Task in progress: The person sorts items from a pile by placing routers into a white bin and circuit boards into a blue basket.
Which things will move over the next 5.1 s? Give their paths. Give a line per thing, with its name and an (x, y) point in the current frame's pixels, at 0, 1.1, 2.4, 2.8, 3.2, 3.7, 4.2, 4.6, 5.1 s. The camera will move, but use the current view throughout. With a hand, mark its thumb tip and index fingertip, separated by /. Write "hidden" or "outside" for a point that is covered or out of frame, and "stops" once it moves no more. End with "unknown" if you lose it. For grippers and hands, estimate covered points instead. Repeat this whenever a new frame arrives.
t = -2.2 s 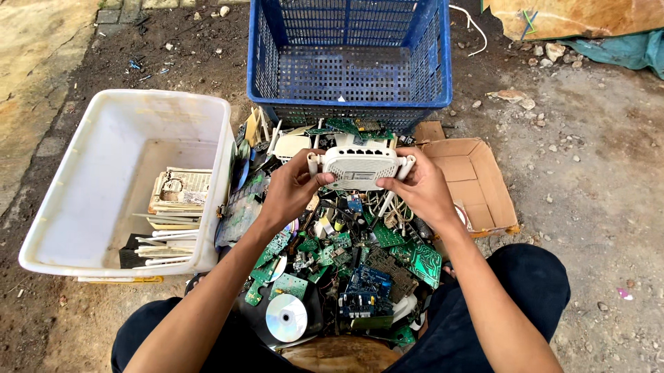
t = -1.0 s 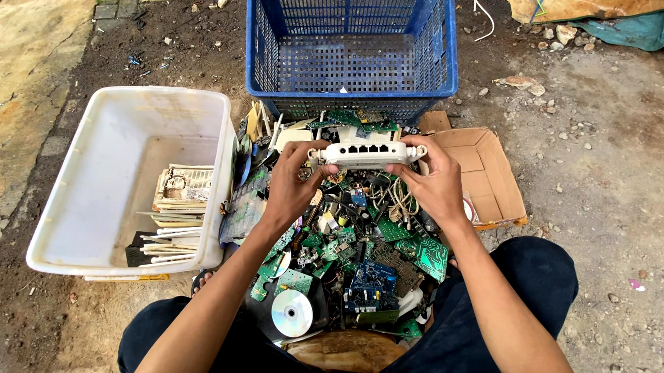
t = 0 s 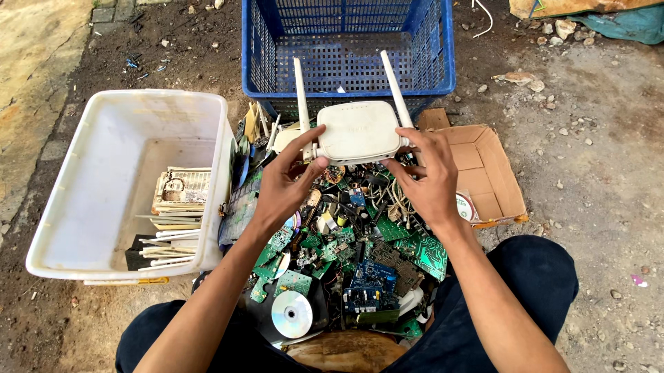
white router with two antennas: (358, 132) (287, 190) (146, 169) (190, 164) (196, 170) (201, 163) stops
left hand: (325, 164)/(317, 130) (264, 198)/(254, 169) (195, 241)/(183, 213) (234, 254)/(227, 259) (250, 284)/(245, 283) (255, 271)/(243, 268) (279, 211)/(279, 213) (301, 213)/(307, 202) (302, 220)/(305, 208)
right hand: (390, 160)/(402, 129) (326, 199)/(323, 156) (165, 170)/(159, 157) (197, 162)/(193, 151) (225, 179)/(212, 167) (196, 157)/(180, 151) (361, 206)/(355, 200) (378, 221)/(388, 224) (378, 218)/(381, 230)

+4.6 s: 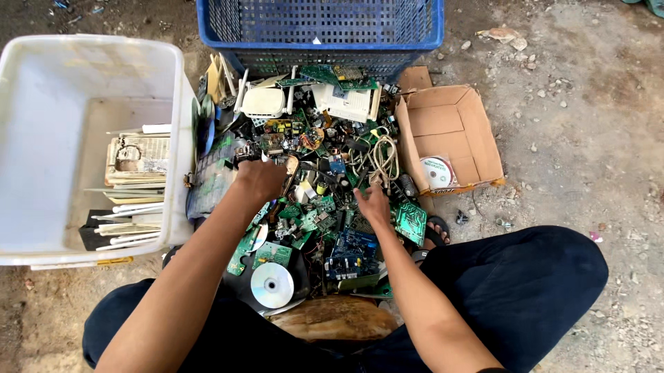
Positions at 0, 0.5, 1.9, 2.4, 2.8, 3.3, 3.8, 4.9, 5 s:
small blue circuit board: (337, 166) (337, 166) (329, 132) (341, 136) (355, 146) (354, 161) (330, 155) (279, 68) (308, 33)
left hand: (275, 184)/(281, 172) (276, 192)/(280, 178) (311, 135)/(297, 131) (320, 132)/(319, 120) (318, 154)/(333, 155) (327, 160)/(339, 157) (304, 160)/(291, 129) (248, 145)/(238, 122) (239, 145)/(233, 121)
right hand: (356, 190)/(367, 192) (356, 186)/(359, 199) (344, 133)/(342, 129) (356, 139)/(355, 125) (381, 152)/(378, 160) (385, 158)/(384, 162) (346, 153)/(349, 139) (295, 65)/(295, 61) (321, 33)/(324, 30)

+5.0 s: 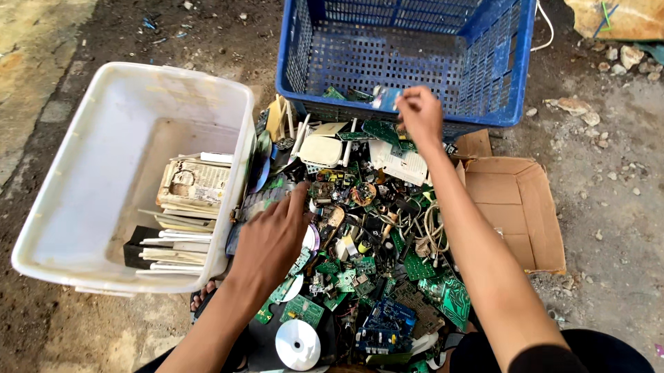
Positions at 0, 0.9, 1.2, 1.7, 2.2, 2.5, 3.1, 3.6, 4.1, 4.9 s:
round circuit board with colored wires: (362, 195) (364, 195) (375, 201) (417, 264) (423, 295) (425, 277) (430, 287) (432, 286) (422, 112) (387, 101)
left hand: (309, 215)/(306, 188) (318, 221)/(329, 192) (310, 209)/(313, 185) (409, 252)/(390, 209) (399, 272)/(384, 225) (403, 266)/(392, 226) (407, 265)/(401, 237) (390, 261)/(402, 249) (361, 228)/(360, 191) (332, 253)/(356, 216)
right hand: (399, 99)/(401, 96) (370, 197)/(373, 200) (382, 203)/(381, 203) (408, 250)/(421, 255) (430, 269)/(425, 248) (435, 260)/(435, 243) (431, 278)/(444, 256) (442, 270)/(453, 261) (426, 123)/(432, 108) (412, 100)/(417, 86)

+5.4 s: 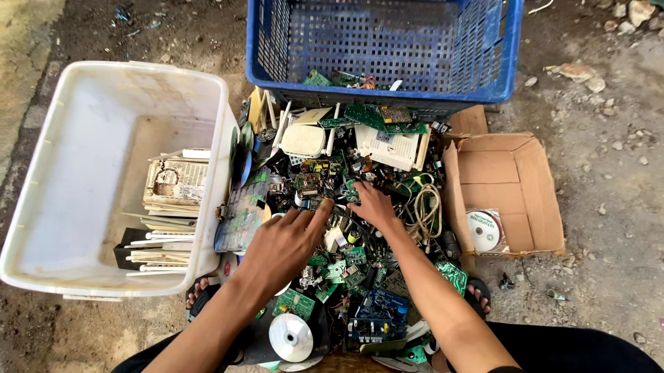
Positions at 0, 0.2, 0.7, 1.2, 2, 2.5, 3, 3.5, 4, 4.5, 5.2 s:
small green circuit board with components: (351, 192) (355, 191) (370, 199) (411, 222) (434, 230) (431, 231) (437, 256) (442, 258) (440, 241) (439, 196) (423, 177)
left hand: (313, 229)/(324, 208) (304, 216)/(310, 199) (354, 201)/(361, 172) (390, 223)/(398, 198) (420, 254)/(410, 202) (414, 246)/(410, 189) (434, 267)/(425, 205) (434, 265)/(432, 209) (425, 242)/(424, 197) (416, 212)/(413, 193) (396, 182)/(392, 186)
right hand: (348, 206)/(353, 187) (348, 200)/(355, 182) (362, 220)/(370, 169) (403, 252)/(425, 183) (443, 239)/(447, 192) (449, 238)/(451, 248) (456, 254)/(458, 278) (462, 258)/(465, 276) (462, 248)/(465, 261) (452, 237)/(463, 211) (436, 183)/(432, 164)

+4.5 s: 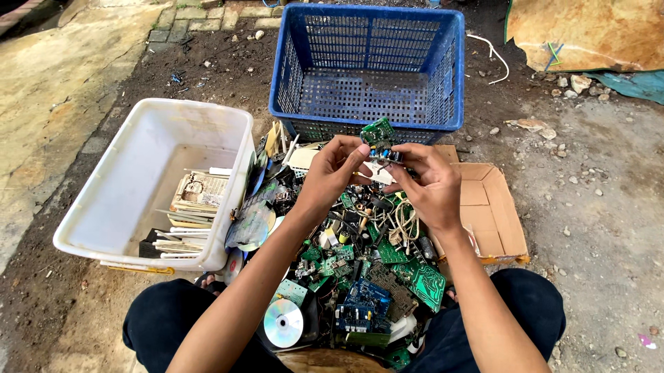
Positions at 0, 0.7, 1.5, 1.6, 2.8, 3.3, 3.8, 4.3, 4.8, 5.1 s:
small green circuit board with components: (379, 139) (381, 151) (374, 123) (373, 121) (373, 120) hidden hidden hidden hidden hidden
left hand: (366, 148)/(368, 145) (362, 151)/(362, 160) (349, 178)/(350, 180) (348, 179)/(349, 180) (351, 184)/(351, 187) (357, 186)/(357, 187) (362, 201)/(362, 204) (358, 204)/(357, 208) (352, 204)/(353, 207) (350, 198)/(351, 203)
right hand: (391, 169)/(395, 151) (391, 158)/(390, 149) (382, 125)/(381, 121) (381, 123)/(382, 118) (377, 121)/(384, 118) (373, 150)/(367, 147) (348, 243)/(353, 226) (351, 270)/(354, 261) (354, 274)/(354, 269) (346, 264)/(353, 268)

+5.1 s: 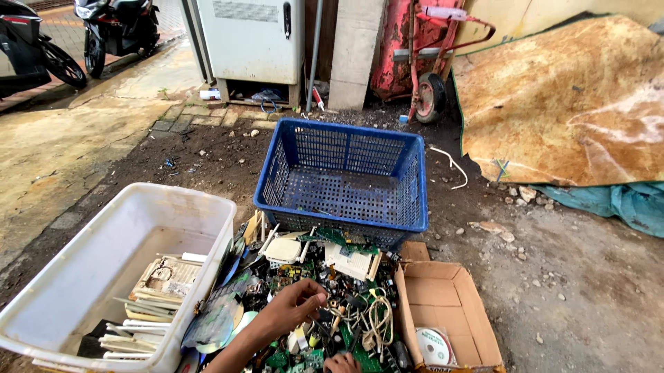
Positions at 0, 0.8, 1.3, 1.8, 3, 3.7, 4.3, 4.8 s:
green circuit board with black connector: hidden (337, 285) (360, 272) (364, 263) (370, 249) (373, 251) (364, 260) (363, 261)
left hand: (324, 296)/(324, 301) (327, 283)/(323, 272) (343, 267)/(349, 261) (350, 256)/(357, 243) (349, 251)/(355, 238) (348, 245)/(356, 233) (343, 255)/(351, 238) (337, 263)/(348, 249)
right hand: (318, 369)/outside (345, 283)/(341, 285) (376, 267)/(365, 262) (383, 266)/(376, 255) (386, 268)/(384, 245) (387, 269)/(389, 241) (382, 256)/(374, 248) (376, 258)/(374, 269)

